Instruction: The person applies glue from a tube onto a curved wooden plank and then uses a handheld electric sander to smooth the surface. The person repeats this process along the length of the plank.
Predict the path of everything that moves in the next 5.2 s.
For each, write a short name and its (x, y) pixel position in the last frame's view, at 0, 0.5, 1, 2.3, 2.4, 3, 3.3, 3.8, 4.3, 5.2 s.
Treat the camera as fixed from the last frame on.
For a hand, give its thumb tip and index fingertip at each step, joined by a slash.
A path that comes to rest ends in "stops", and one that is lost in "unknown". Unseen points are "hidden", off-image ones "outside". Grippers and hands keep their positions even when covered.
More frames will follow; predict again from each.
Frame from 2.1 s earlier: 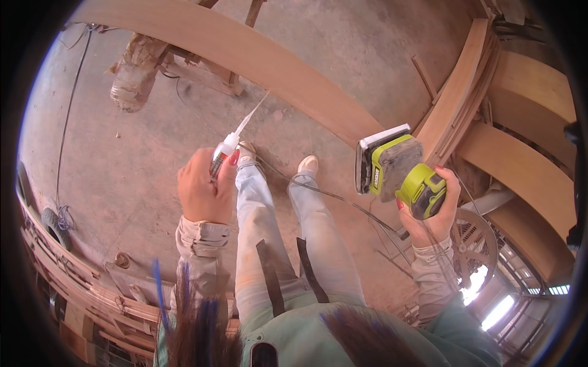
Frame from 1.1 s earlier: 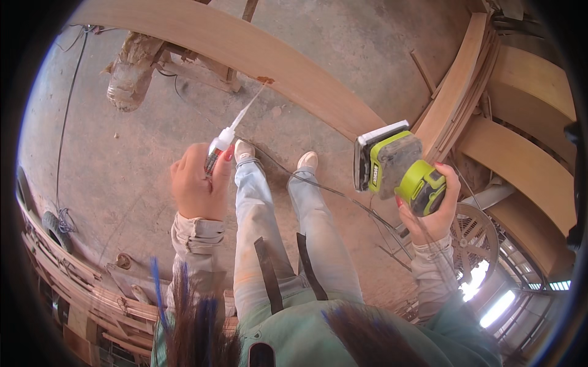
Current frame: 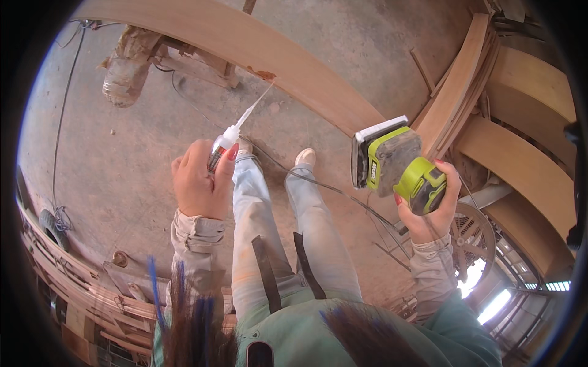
small white glue bottle with long nozzle: (225, 143) (223, 137) (251, 155) (253, 152) (252, 152) (207, 143) (133, 30) (343, 27) outside outside
green and gray electric sander: (394, 163) (394, 164) (403, 164) (403, 169) (403, 168) (363, 125) (252, 55) (273, 100) hidden hidden
left hand: (232, 152)/(218, 157) (230, 147)/(217, 151) (258, 164)/(243, 162) (261, 162)/(243, 165) (260, 162)/(242, 164) (218, 150)/(214, 144) (140, 37)/(167, 35) (370, 38)/(340, 35) outside outside
right hand: (401, 197)/(435, 162) (401, 198)/(435, 165) (408, 195)/(442, 165) (409, 201)/(442, 171) (409, 201)/(442, 170) (381, 156)/(389, 110) (279, 84)/(249, 21) (329, 119)/(318, 67) (244, 51)/outside (258, 71)/(247, 10)

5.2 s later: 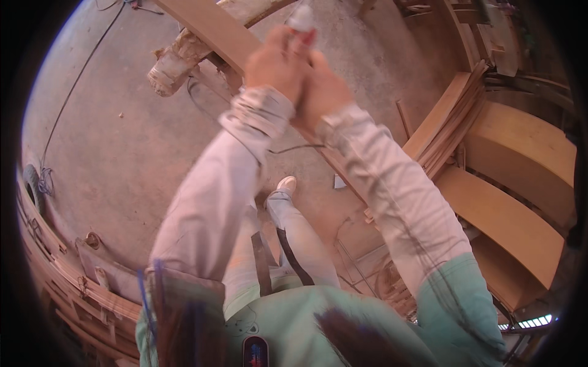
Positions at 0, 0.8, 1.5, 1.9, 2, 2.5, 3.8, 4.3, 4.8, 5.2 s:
small white glue bottle with long nozzle: (300, 22) (371, 117) (290, 14) (381, 126) (395, 151) (339, 61) (341, 59) (341, 52) (346, 70) (377, 103)
green and gray electric sander: hidden (321, 136) (280, 103) (325, 143) (342, 155) hidden (281, 108) (277, 105) (284, 114) (311, 130)
left hand: (317, 32)/(298, 37) (372, 131)/(359, 128) (308, 25)/(292, 36) (378, 139)/(364, 135) (390, 155)/(377, 151) (352, 79)/(332, 83) (351, 75)/(333, 80) (353, 68)/(331, 78) (353, 81)/(334, 88) (379, 122)/(360, 120)
right hand: (286, 104)/(289, 61) (337, 165)/(340, 131) (274, 101)/(275, 55) (339, 175)/(348, 141) (348, 182)/(359, 150) (308, 137)/(314, 95) (309, 135)/(316, 98) (309, 134)/(317, 91) (310, 144)/(319, 100) (331, 164)/(343, 130)

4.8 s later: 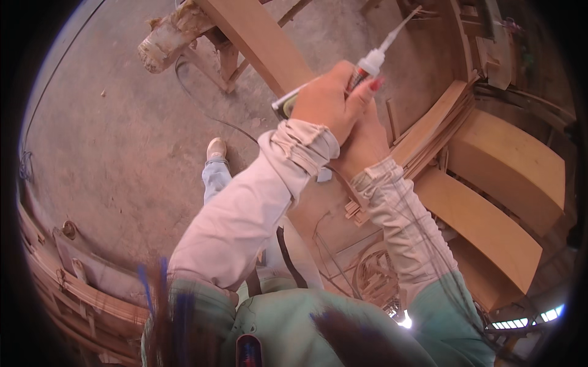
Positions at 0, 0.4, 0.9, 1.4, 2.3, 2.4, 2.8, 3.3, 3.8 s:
small white glue bottle with long nozzle: (368, 66) (391, 104) (402, 129) (403, 166) (306, 190) (285, 187) (282, 171) (286, 172) (277, 166)
green and gray electric sander: (291, 104) (316, 124) (334, 135) (344, 162) (377, 222) (376, 224) (369, 225) (372, 225) hidden
left hand: (377, 79)/(350, 83) (391, 124)/(370, 119) (401, 146)/(382, 138) (400, 179)/(385, 168) (307, 196)/(301, 184) (290, 194)/(282, 182) (288, 179)/(275, 169) (290, 181)/(277, 174) (280, 174)/(267, 169)
right hand: (315, 139)/(331, 93) (333, 161)/(348, 126) (345, 170)/(365, 140) (350, 192)/(367, 166) (372, 237)/(394, 223) (372, 240)/(394, 226) (365, 244)/(389, 230) (368, 244)/(391, 230) unknown

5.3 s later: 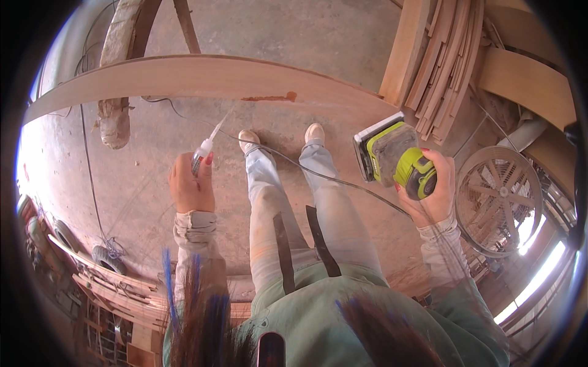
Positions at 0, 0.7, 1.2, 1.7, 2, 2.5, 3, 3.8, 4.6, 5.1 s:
small white glue bottle with long nozzle: (202, 152) (206, 149) (247, 151) (250, 144) (237, 144) (210, 150) (172, 137) (367, 61) (142, 32) (403, 77)
green and gray electric sander: (393, 153) (393, 156) (400, 156) (403, 158) (404, 157) (404, 146) (323, 112) hidden (207, 54) (343, 101)
left hand: (208, 154)/(198, 158) (211, 153)/(200, 159) (251, 160)/(238, 156) (255, 152)/(242, 148) (241, 150)/(229, 149) (213, 153)/(205, 159) (179, 142)/(191, 135) (379, 76)/(356, 74) (150, 32)/(166, 41) (406, 90)/(388, 87)
right hand: (406, 183)/(425, 151) (403, 187)/(425, 153) (410, 186)/(431, 155) (411, 187)/(435, 157) (412, 186)/(436, 156) (410, 175)/(431, 143) (335, 144)/(321, 103) (339, 123)/(343, 88) (173, 94)/(181, 57) (362, 127)/(367, 90)

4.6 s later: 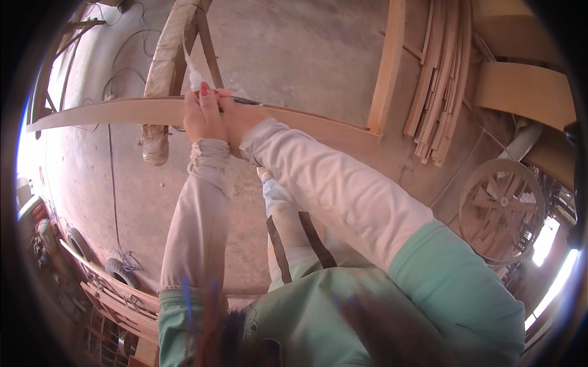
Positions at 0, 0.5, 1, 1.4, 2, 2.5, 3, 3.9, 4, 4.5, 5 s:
small white glue bottle with long nozzle: (197, 83) (373, 113) (214, 83) (270, 95) (323, 99) (215, 86) (384, 120) (263, 81) (311, 85) (405, 129) (207, 83)
green and gray electric sander: (241, 104) (334, 135) (257, 103) (306, 116) (283, 111) (265, 107) (346, 136) (303, 109) (337, 117) (359, 145) (235, 108)
left hand: (203, 85)/(212, 92) (375, 123)/(363, 122) (220, 87)/(221, 94) (277, 101)/(276, 106) (334, 108)/(321, 113) (225, 87)/(233, 95) (387, 129)/(378, 129) (277, 87)/(280, 96) (320, 93)/(317, 96) (406, 139)/(393, 133) (215, 86)/(229, 88)
right hand: (218, 129)/(221, 103) (352, 153)/(354, 125) (233, 128)/(235, 109) (278, 140)/(283, 122) (321, 150)/(319, 122) (233, 122)/(237, 112) (360, 159)/(363, 135) (279, 132)/(280, 113) (312, 135)/(314, 116) (376, 169)/(376, 142) (243, 142)/(228, 112)

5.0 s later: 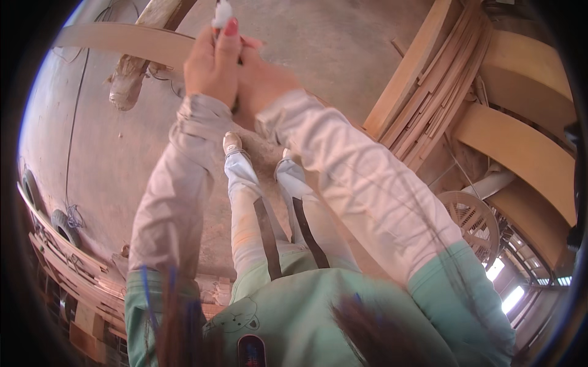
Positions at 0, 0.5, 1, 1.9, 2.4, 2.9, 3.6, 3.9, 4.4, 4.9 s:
small white glue bottle with long nozzle: (221, 18) (299, 129) (253, 160) (250, 154) (244, 155) (249, 156) (262, 160) (261, 157) (247, 153) (239, 155)
green and gray electric sander: (239, 61) (367, 151) (380, 160) (378, 164) (378, 164) (377, 166) (377, 172) stops
left hand: (232, 24)/(242, 35) (306, 137)/(299, 134) (261, 167)/(253, 167) (258, 158)/(248, 171) (251, 159)/(241, 171) (256, 162)/(245, 172) (266, 165)/(255, 173) (268, 163)/(256, 170) (252, 159)/(242, 167) (248, 161)/(238, 168)
right hand: (232, 104)/(225, 64) (377, 172)/(387, 143) (388, 184)/(409, 158) (386, 189)/(408, 162) (386, 189)/(407, 162) (385, 191)/(407, 164) (383, 197)/(405, 173) (384, 200)/(406, 174) (382, 200)/(404, 174) (381, 201)/(402, 177)

